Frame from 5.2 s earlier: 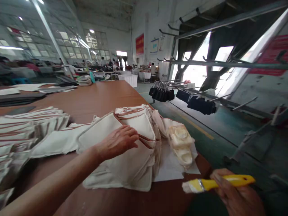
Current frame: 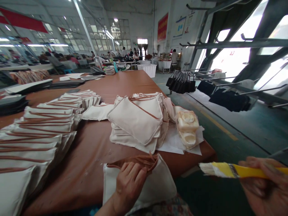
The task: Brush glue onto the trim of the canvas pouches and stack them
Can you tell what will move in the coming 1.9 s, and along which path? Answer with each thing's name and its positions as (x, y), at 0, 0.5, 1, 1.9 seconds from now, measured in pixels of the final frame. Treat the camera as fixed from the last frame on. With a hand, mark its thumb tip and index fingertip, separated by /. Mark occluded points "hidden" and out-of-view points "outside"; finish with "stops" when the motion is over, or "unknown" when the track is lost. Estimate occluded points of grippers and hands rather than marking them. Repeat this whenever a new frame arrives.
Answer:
yellow-handled glue brush: (243, 171) (241, 172) (230, 167) (193, 152)
left hand: (147, 170)/(146, 175) (150, 162)/(149, 158) (156, 155)/(154, 152) (163, 168)/(163, 166)
right hand: (257, 165)/(258, 171) (249, 165)/(251, 172) (233, 159)/(231, 168) (189, 146)/(186, 149)

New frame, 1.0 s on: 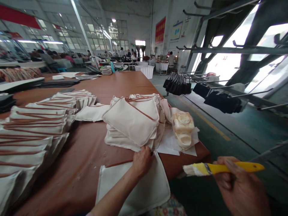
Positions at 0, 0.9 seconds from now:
yellow-handled glue brush: (223, 168) (188, 153)
left hand: (152, 157)/(150, 154) (158, 170)/(158, 168)
right hand: (226, 160)/(224, 169) (184, 148)/(181, 151)

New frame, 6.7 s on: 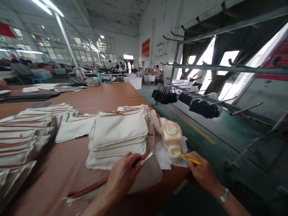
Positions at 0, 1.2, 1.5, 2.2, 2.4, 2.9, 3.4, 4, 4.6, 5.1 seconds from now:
yellow-handled glue brush: (189, 159) (182, 168) (184, 172) (199, 177) (186, 178) (209, 173) (212, 158) (186, 154) (197, 157) (186, 177)
cream canvas pouch with brown trim: (128, 180) (134, 194) (135, 195) (130, 177) (128, 179) (129, 185) outside (103, 210) (101, 212) (102, 213)
left hand: (142, 162)/(143, 164) (149, 172)/(150, 176) (150, 175)/(150, 178) (147, 201)/(152, 193) (145, 203)/(151, 195) outside/(150, 201) (106, 171)/(102, 192) (123, 182)/(125, 179) (128, 186)/(128, 179) (133, 187)/(133, 183)
right hand: (187, 161)/(184, 160) (183, 166)/(180, 169) (185, 167)/(181, 170) (194, 169)/(194, 178) (188, 167)/(187, 175) (208, 160)/(208, 169) (205, 154)/(201, 154) (182, 154)/(181, 154) (195, 155)/(194, 154) (190, 171)/(190, 178)

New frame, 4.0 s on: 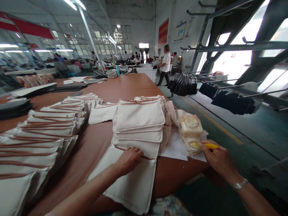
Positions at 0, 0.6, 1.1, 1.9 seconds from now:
yellow-handled glue brush: (206, 146) (221, 151) (206, 167) (200, 168)
cream canvas pouch with brown trim: (126, 177) (124, 178) (125, 179) (143, 189)
left hand: (140, 160)/(142, 158) (146, 164)/(145, 159) (150, 166)/(150, 163) (163, 175)/(163, 171)
right hand: (202, 146)/(200, 145) (219, 148)/(217, 148) (211, 163)/(210, 169) (200, 160)/(195, 164)

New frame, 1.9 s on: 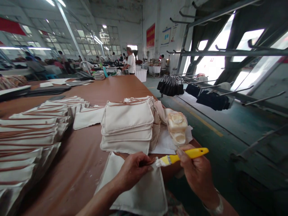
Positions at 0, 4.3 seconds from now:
yellow-handled glue brush: (181, 157) (211, 149)
cream canvas pouch with brown trim: (133, 186) (87, 124)
cream canvas pouch with brown trim: (129, 116) (141, 146)
left hand: (151, 169)/(151, 166) (139, 141)/(138, 144)
right hand: (180, 150)/(177, 154) (213, 140)/(214, 152)

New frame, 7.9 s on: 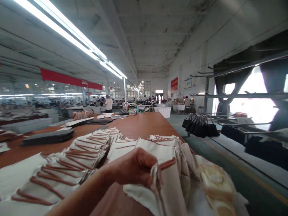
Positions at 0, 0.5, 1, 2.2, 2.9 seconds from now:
cream canvas pouch with brown trim: (151, 183) (142, 207) outside outside outside
left hand: (163, 186)/(161, 190) (142, 209)/(144, 203) outside/(159, 215) outside outside

